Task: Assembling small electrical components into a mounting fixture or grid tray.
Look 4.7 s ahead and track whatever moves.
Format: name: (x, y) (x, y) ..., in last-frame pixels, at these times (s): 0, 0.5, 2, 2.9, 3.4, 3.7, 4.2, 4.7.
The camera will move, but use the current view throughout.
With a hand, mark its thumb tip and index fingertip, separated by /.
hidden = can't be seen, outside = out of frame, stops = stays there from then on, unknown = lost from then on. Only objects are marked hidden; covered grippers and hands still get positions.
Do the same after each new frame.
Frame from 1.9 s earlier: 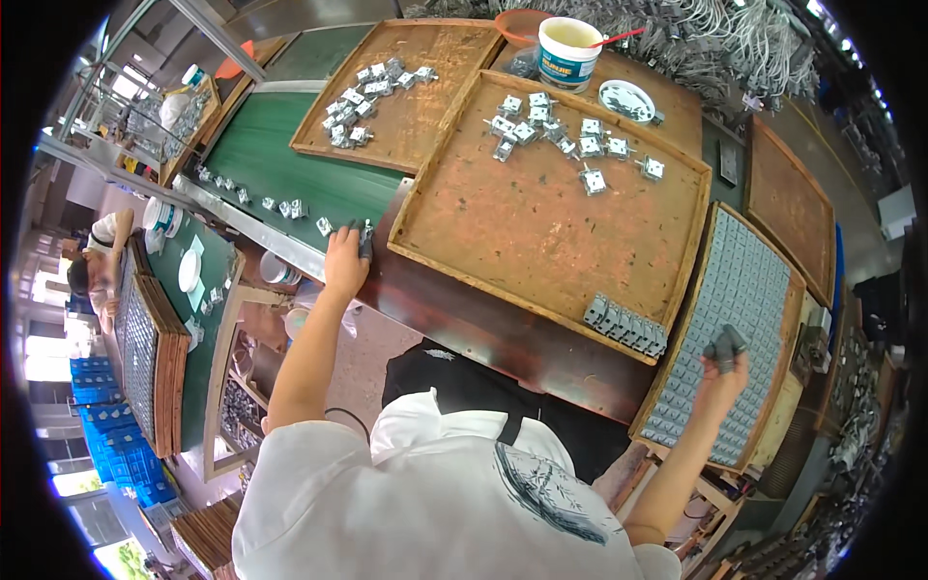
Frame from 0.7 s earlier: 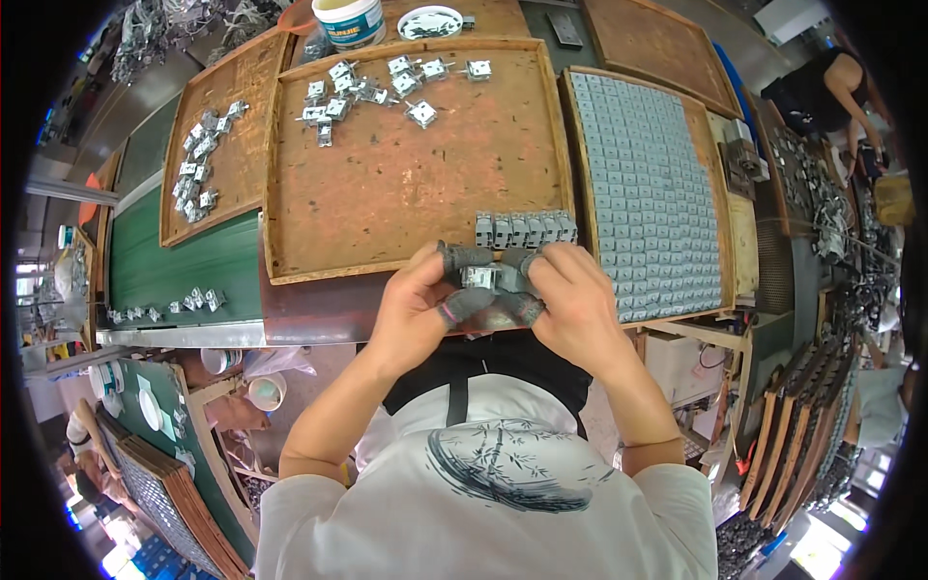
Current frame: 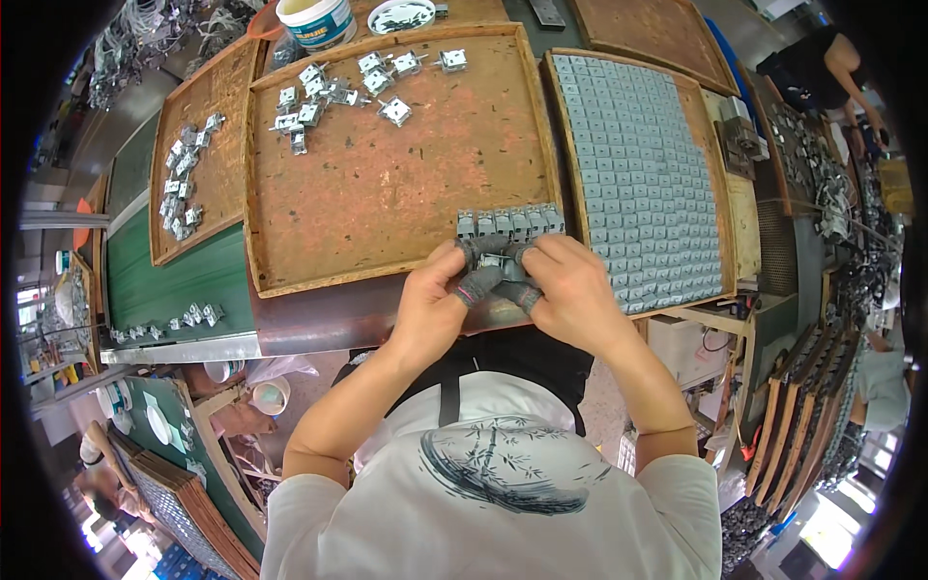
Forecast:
grey square housing: (503, 267) (504, 270) (452, 233) stops
silver metal switch mechanism: (212, 315) (212, 315) hidden (409, 275) (474, 281) (480, 258) hidden hidden
grey square housing: hidden hidden (708, 153) (480, 265) (500, 286) (492, 260) (510, 287) (409, 239)
left hand: (489, 276)/(499, 252) (511, 305)/(511, 234) (234, 304)/(215, 293) (418, 292)/(410, 250) (459, 304)/(470, 256) (463, 299)/(469, 237) (510, 322)/(516, 262) (391, 258)/(405, 227)
right hand: (528, 288)/(531, 271) (500, 294)/(521, 262) (700, 148)/(709, 149) (488, 281)/(489, 252) (509, 297)/(519, 281) (504, 289)/(508, 275) (495, 310)/(499, 280) (704, 167)/(710, 169)

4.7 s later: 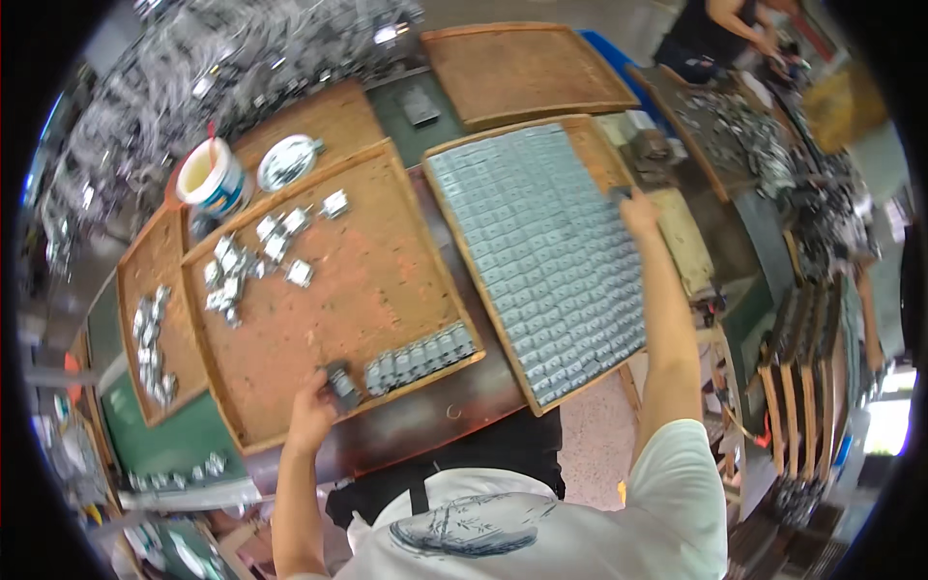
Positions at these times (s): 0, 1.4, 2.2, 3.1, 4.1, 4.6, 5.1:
silver metal switch mechanism: (216, 463) (269, 419) (401, 409) hidden hidden hidden hidden
grey square housing: (621, 196) (410, 394) (409, 417) (329, 383) (346, 388) stops
silver metal switch mechanism: (209, 470) (209, 470) (209, 470) (209, 470) (225, 457) (321, 458) (370, 446)
grey square housing: hidden hidden hidden (628, 203) (576, 237) (387, 431) (406, 420)
left hand: (340, 398)/(343, 368) (273, 431)/(260, 409) (417, 428)/(391, 394) (330, 396)/(328, 358) (236, 456)/(224, 451) (348, 448)/(332, 413) (391, 437)/(386, 410)
right hand: (620, 197)/(628, 194) (416, 413)/(415, 379) (426, 427)/(432, 408) (626, 197)/(636, 196) (569, 234)/(565, 219) (395, 438)/(391, 414) (426, 421)/(427, 407)

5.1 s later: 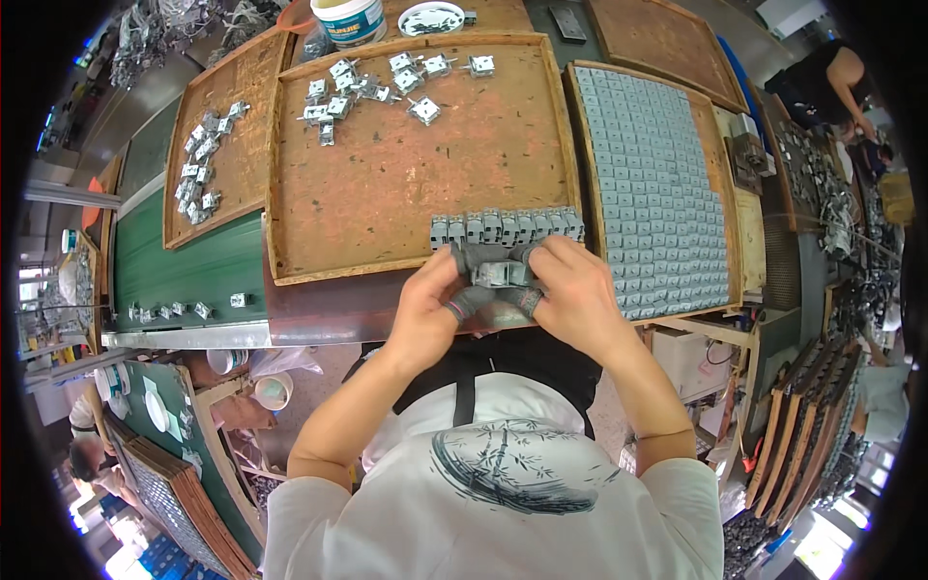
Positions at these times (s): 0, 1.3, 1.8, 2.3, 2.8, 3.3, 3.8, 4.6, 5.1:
grey square housing: (513, 273) (530, 267) (541, 296) (433, 218) (422, 242) stops
silver metal switch mechanism: (239, 300) (239, 300) (239, 300) (239, 300) (239, 300) (252, 295) (376, 269) (497, 264) hidden
grey square housing: hidden hidden hidden hidden hidden (685, 200) (473, 275) (510, 266) (524, 273)
left hand: (485, 290)/(495, 257) (530, 306)/(534, 236) (557, 329)/(555, 272) (427, 241)/(422, 196) (409, 263)/(426, 230) (254, 297)/(242, 297) (375, 278)/(365, 245) (499, 289)/(499, 247) (537, 312)/(531, 248)
right hand: (524, 285)/(538, 267) (518, 300)/(520, 264) (538, 332)/(556, 307) (691, 201)/(695, 187) (720, 192)/(718, 192) (685, 192)/(684, 179) (483, 286)/(487, 258) (522, 279)/(524, 260) (520, 305)/(526, 272)

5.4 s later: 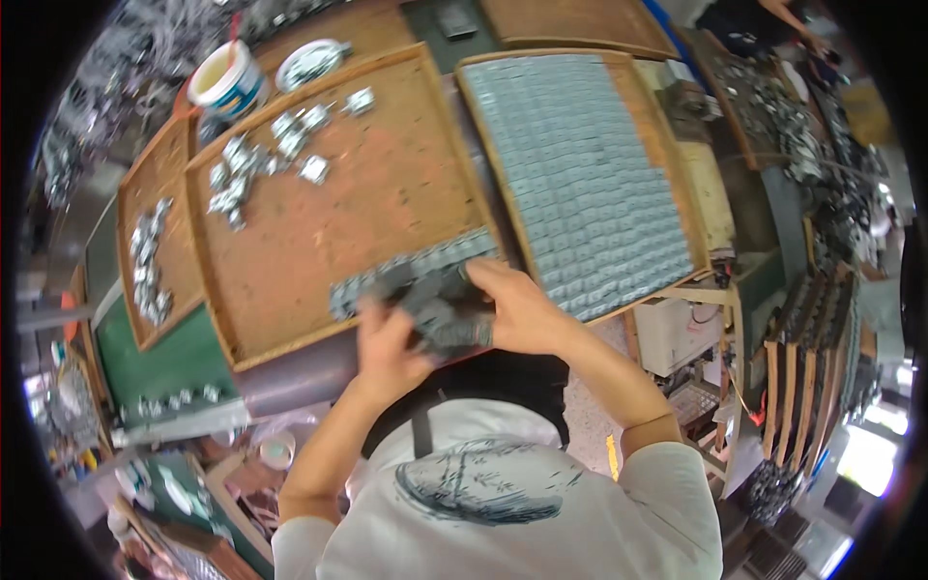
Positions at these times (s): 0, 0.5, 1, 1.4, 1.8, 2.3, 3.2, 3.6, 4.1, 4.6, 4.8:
grey square housing: (432, 312) (298, 317) (322, 311) stops
silver metal switch mechanism: (313, 170) (313, 170) (313, 170) (320, 180) (330, 293) (381, 344) hidden hidden hidden hidden hidden
grey square housing: hidden (661, 171) (659, 149) (582, 219) (411, 320) (387, 366) (413, 345) (289, 309) (305, 319) stops
silver metal switch mechanism: (212, 393) (212, 393) (212, 393) (212, 393) (212, 393) (212, 393) (212, 393) (212, 393) (212, 393) (211, 370) (230, 376)
grey square housing: hidden hidden hidden hidden hidden hidden hidden (675, 181) (685, 172) (565, 228) (425, 315)
left hand: (445, 331)/(429, 283) (288, 336)/(293, 302) (308, 245)/(311, 211) (315, 190)/(315, 175) (350, 307)/(341, 280) (383, 357)/(383, 323) (430, 361)/(414, 317) (284, 326)/(290, 292) (259, 339)/(249, 316) (227, 374)/(214, 364) (262, 355)/(246, 334)
right hand: (458, 319)/(464, 278) (653, 163)/(662, 161) (659, 137)/(659, 133) (579, 213)/(580, 191) (428, 320)/(428, 288) (429, 351)/(427, 332) (429, 351)/(436, 322) (672, 173)/(681, 175) (687, 163)/(686, 161) (564, 220)/(564, 201) (453, 302)/(453, 265)

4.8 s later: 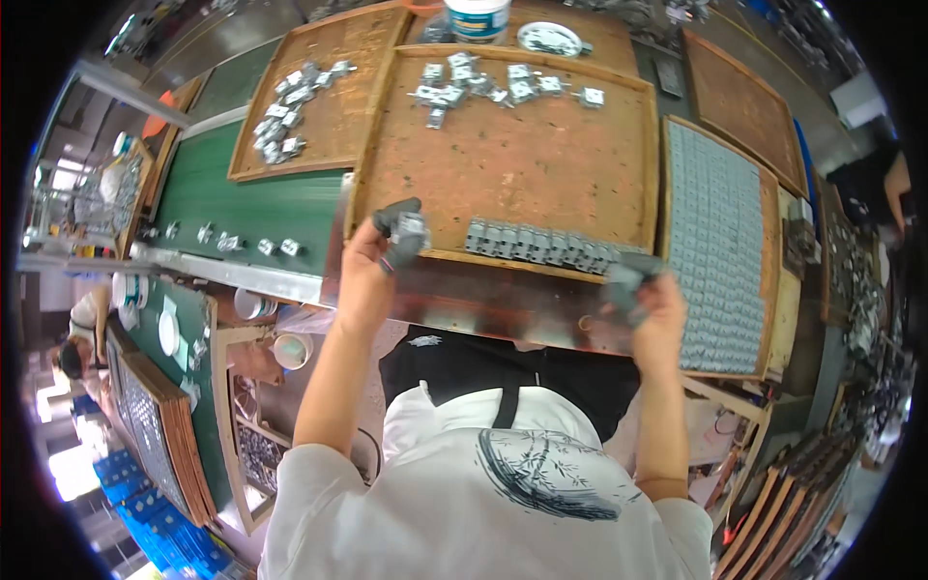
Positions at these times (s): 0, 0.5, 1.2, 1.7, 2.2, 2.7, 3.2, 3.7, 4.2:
silver metal switch mechanism: (410, 229) (551, 283) hidden hidden hidden hidden hidden hidden hidden
grey square housing: (625, 280) (583, 290) (594, 303) (424, 217) (458, 230) stops
silver metal switch mechanism: (435, 117) (435, 117) (435, 117) (435, 117) (435, 117) (427, 122) (529, 253) (571, 284) hidden
grey square housing: hidden hidden hidden (770, 299) (770, 304) (718, 277) (573, 280) (568, 287) (565, 307)
left hand: (418, 239)/(409, 212) (544, 301)/(554, 263) (568, 333)/(591, 274) (409, 220)/(420, 195) (440, 244)/(466, 219) (427, 137)/(412, 126) (520, 275)/(524, 238) (549, 317)/(568, 267) (572, 344)/(588, 281)
right hand: (618, 289)/(630, 261) (576, 307)/(587, 286) (559, 330)/(573, 309) (763, 295)/(770, 297) (763, 297)/(764, 301) (715, 276)/(720, 262) (572, 293)/(592, 270) (593, 311)/(592, 292) (558, 333)/(574, 308)

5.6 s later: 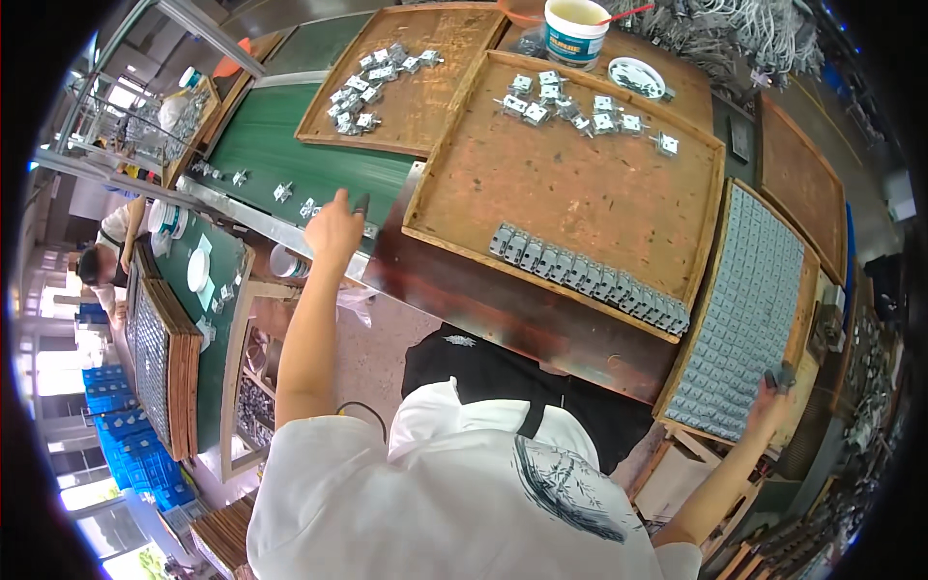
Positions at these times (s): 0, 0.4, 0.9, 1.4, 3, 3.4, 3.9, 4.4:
silver metal switch mechanism: (365, 229) (365, 206) (558, 309) (583, 326) hidden hidden hidden hidden
grey square housing: (780, 378) (693, 321) (576, 320) (582, 332) (511, 243) (482, 236) stops
silver metal switch mechanism: (378, 226) (378, 226) (378, 226) (378, 226) (378, 226) (365, 226) (537, 274) (624, 330)
grey square housing: hidden hidden hidden hidden (780, 414) (769, 387) (605, 328) (610, 335)
left hand: (357, 206)/(351, 198) (369, 204)/(371, 194) (539, 322)/(556, 289) (572, 347)/(589, 289) (520, 245)/(524, 215) (369, 230)/(363, 220) (512, 281)/(521, 242) (580, 338)/(604, 309)
right hand: (782, 380)/(785, 370) (691, 320)/(701, 301) (575, 342)/(596, 325) (586, 354)/(604, 339) (777, 405)/(779, 408) (772, 388)/(777, 376) (598, 339)/(615, 318) (611, 355)/(628, 341)

